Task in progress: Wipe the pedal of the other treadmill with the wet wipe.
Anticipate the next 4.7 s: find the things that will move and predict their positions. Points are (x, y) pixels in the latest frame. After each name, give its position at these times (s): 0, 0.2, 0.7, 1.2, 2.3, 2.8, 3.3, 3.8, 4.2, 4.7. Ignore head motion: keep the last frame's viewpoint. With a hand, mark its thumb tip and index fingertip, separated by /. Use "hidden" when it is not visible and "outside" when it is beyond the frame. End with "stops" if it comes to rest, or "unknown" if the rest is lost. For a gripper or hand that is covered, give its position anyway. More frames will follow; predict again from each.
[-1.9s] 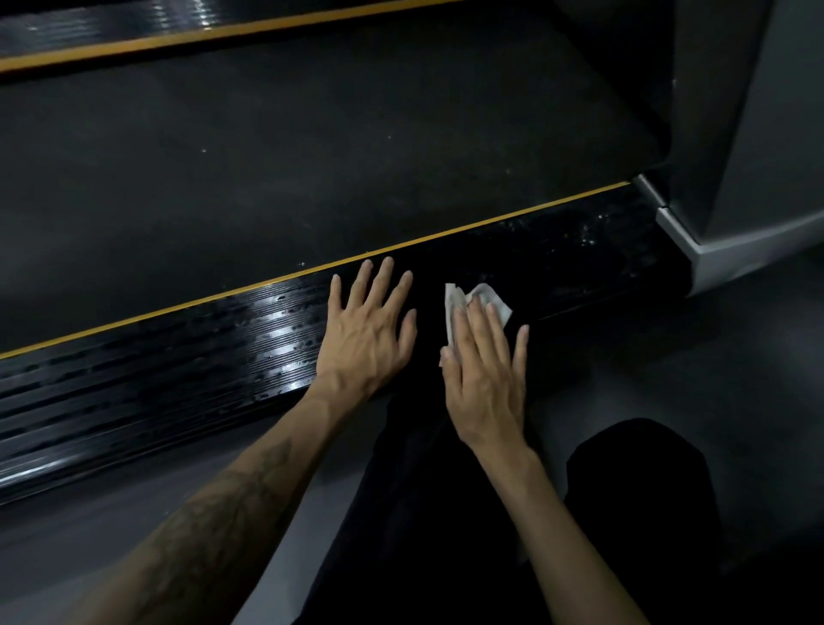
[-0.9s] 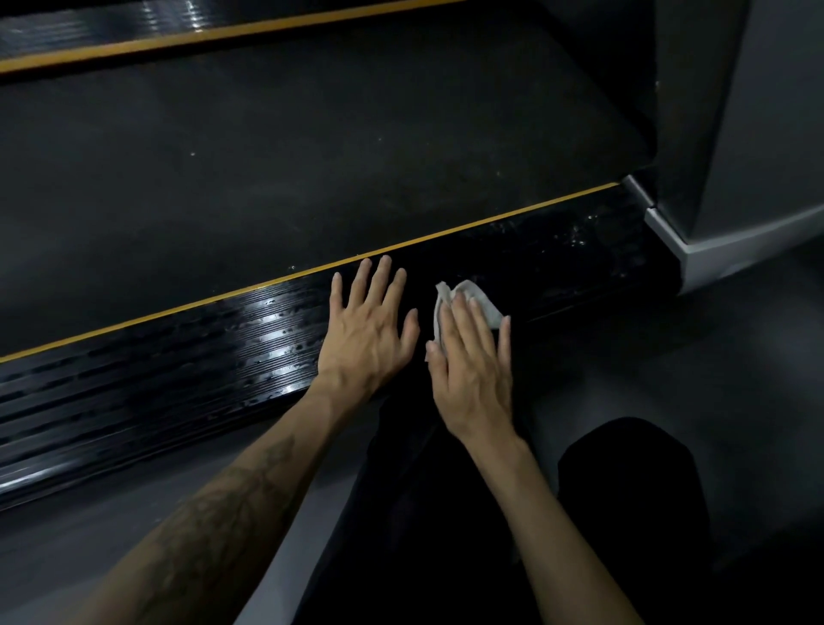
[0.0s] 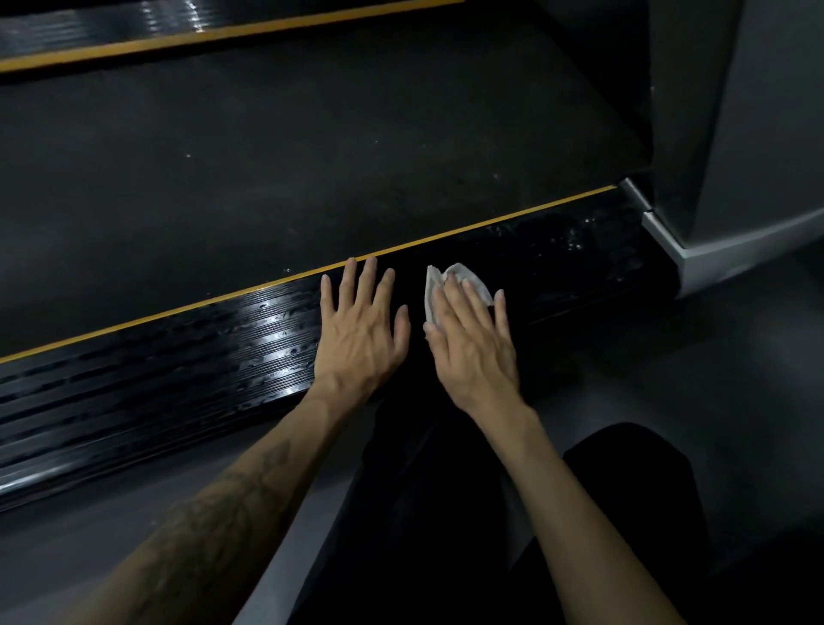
white wet wipe: (456, 294) (464, 302) (449, 291) (452, 278) (431, 268) (420, 254) (438, 247) (461, 250) stops
right hand: (433, 322)/(441, 284) (437, 334)/(452, 296) (425, 322)/(432, 284) (432, 308)/(438, 273) (408, 297)/(414, 255) (407, 280)/(403, 239) (422, 273)/(427, 231) (439, 274)/(449, 233) stops

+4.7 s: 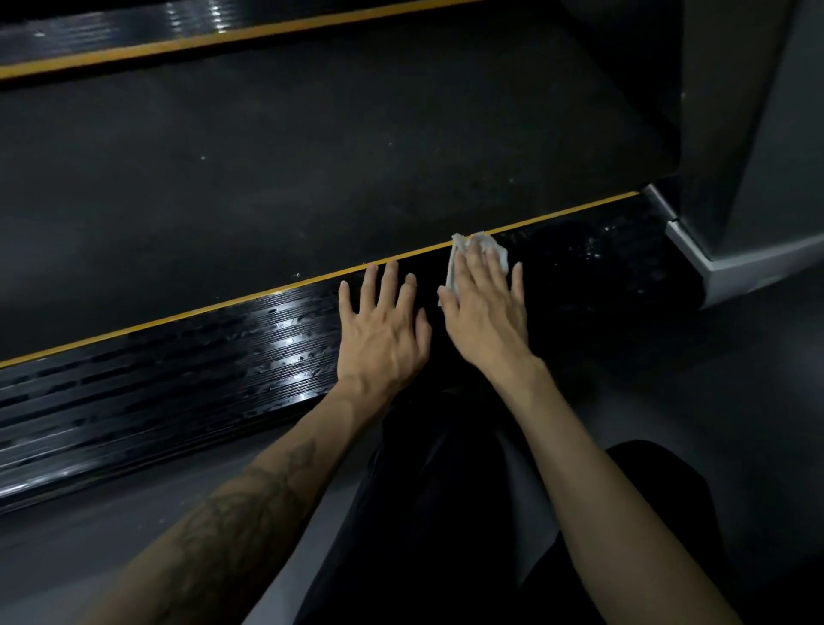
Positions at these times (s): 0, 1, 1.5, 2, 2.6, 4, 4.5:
white wet wipe: (476, 262) (491, 261) (492, 274) (486, 274) (499, 272) (506, 287) (507, 286)
left hand: (420, 310)/(404, 279) (429, 308)/(412, 272) (430, 308)/(415, 273) (433, 309)/(416, 274) (433, 307)/(415, 273) (447, 315)/(437, 277) (454, 319)/(447, 281)
right hand: (447, 284)/(466, 244) (461, 281)/(483, 242) (457, 297)/(488, 258) (451, 298)/(478, 256) (469, 296)/(492, 257) (478, 312)/(496, 277) (484, 311)/(493, 275)

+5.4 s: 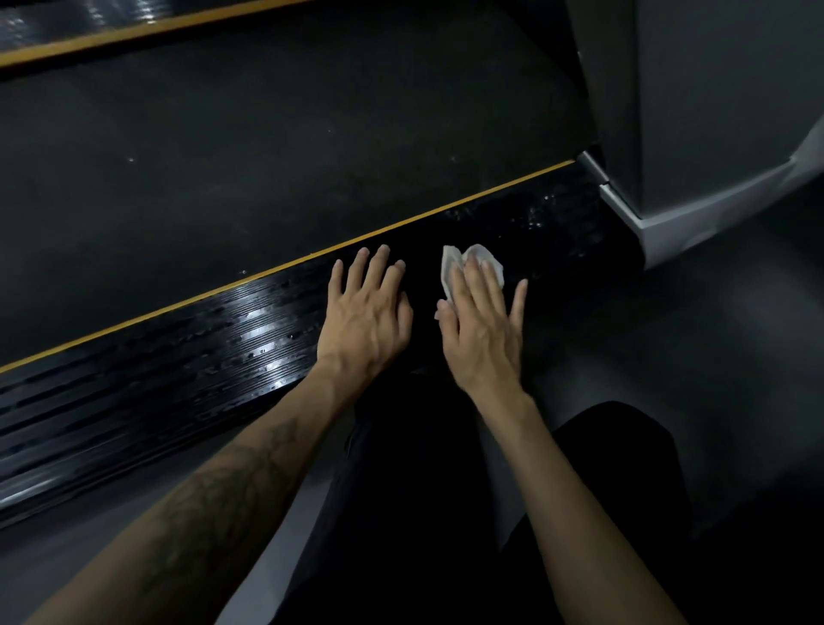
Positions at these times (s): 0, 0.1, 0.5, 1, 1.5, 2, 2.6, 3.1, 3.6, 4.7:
white wet wipe: (470, 273) (474, 284) (474, 290) (472, 288) (478, 270) (490, 265) (492, 275) (485, 259) (489, 245) (474, 239)
left hand: (403, 297)/(395, 266) (404, 294)/(396, 264) (407, 291)/(397, 274) (423, 285)/(409, 248) (430, 284)/(409, 249) (430, 284)/(409, 250) (432, 282)/(412, 246) stops
right hand: (449, 302)/(462, 264) (447, 313)/(466, 274) (444, 318)/(465, 279) (445, 317)/(461, 278) (458, 298)/(465, 260) (475, 292)/(483, 255) (464, 301)/(480, 264) (465, 285)/(472, 249) (471, 271)/(476, 236) (453, 266)/(458, 231)

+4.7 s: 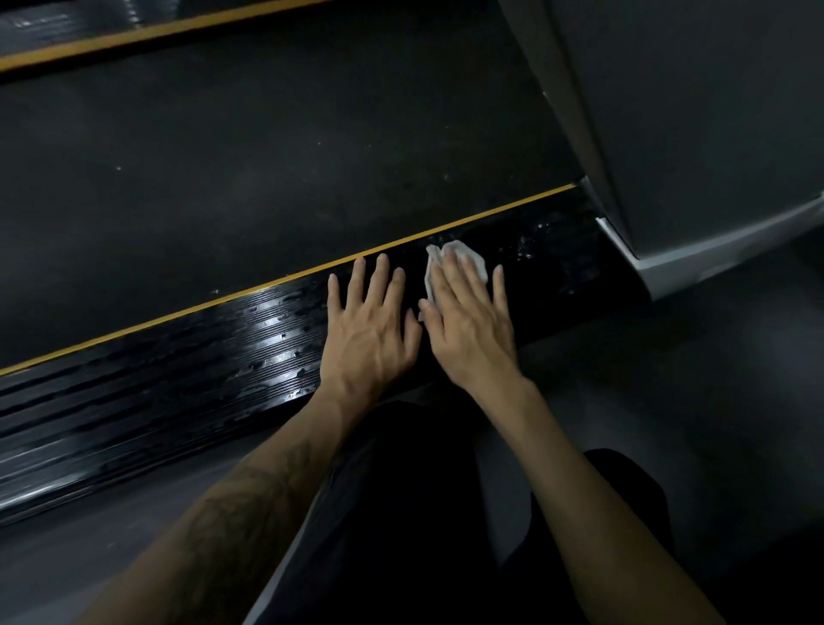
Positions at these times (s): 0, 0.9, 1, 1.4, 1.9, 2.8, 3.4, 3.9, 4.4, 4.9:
white wet wipe: (455, 271) (446, 245) (455, 251) (464, 248) (457, 251) (455, 240) (493, 251) (473, 264) (476, 249) (486, 259)
left hand: (409, 310)/(393, 273) (410, 311)/(394, 273) (411, 312)/(395, 274) (411, 311)/(397, 273) (411, 310)/(398, 272) (417, 309)/(406, 271) (432, 313)/(421, 265) (429, 310)/(420, 267) (425, 305)/(419, 266) (432, 294)/(418, 281)
right hand: (428, 299)/(439, 259) (433, 270)/(434, 229) (438, 276)/(444, 238) (445, 275)/(454, 233) (436, 278)/(439, 241) (441, 263)/(443, 225) (473, 280)/(480, 238) (457, 297)/(455, 252) (459, 280)/(461, 235) (469, 288)/(479, 247)

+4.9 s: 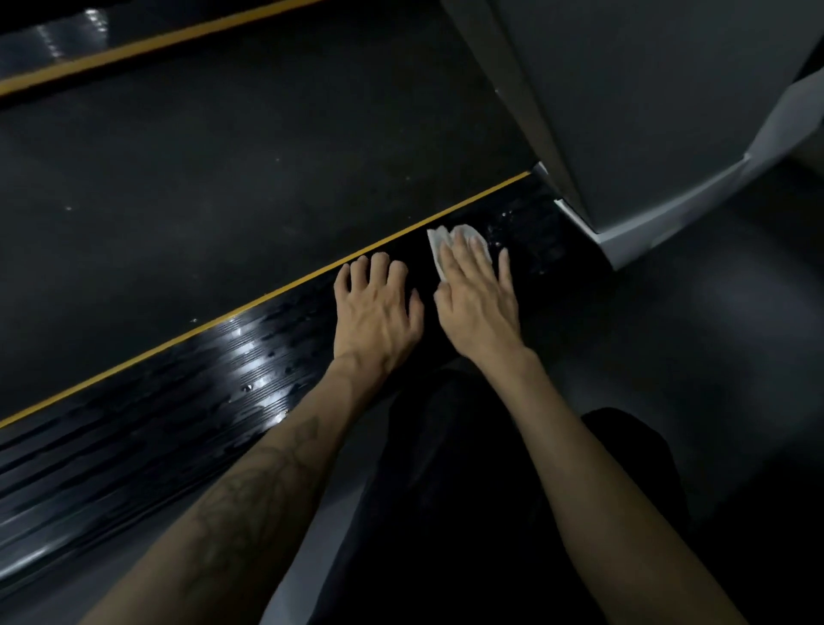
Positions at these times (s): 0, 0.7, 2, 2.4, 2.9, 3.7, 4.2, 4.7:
white wet wipe: (458, 253) (457, 253) (484, 264) (485, 263) (489, 277) (492, 285) (483, 281) (493, 278)
left hand: (412, 293)/(397, 282) (414, 290)/(407, 255) (418, 288)/(408, 253) (421, 288)/(410, 254) (423, 289)/(414, 256) (426, 291)/(416, 254) (432, 289)/(418, 261) (436, 285)/(419, 260)
right hand: (447, 282)/(450, 242) (443, 276)/(446, 240) (466, 287)/(473, 250) (468, 285)/(475, 249) (467, 299)/(480, 262) (475, 308)/(487, 270) (465, 306)/(474, 265) (477, 301)/(486, 258)

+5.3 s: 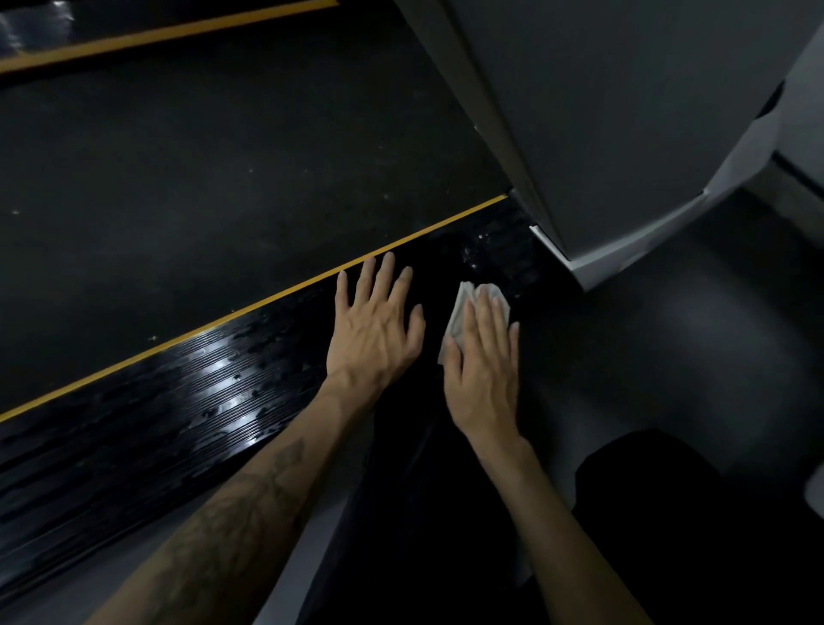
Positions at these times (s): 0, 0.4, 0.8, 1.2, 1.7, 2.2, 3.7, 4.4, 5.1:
white wet wipe: (478, 313) (480, 309) (471, 305) (471, 293) (461, 275) (472, 268) (461, 249) (439, 241) (450, 249)
right hand: (456, 337)/(475, 297) (457, 332)/(475, 294) (450, 326)/(465, 288) (447, 314)/(464, 277) (444, 297)/(454, 257) (454, 286)/(468, 250) (446, 266)/(458, 228) (429, 260)/(428, 222) (431, 266)/(440, 227)

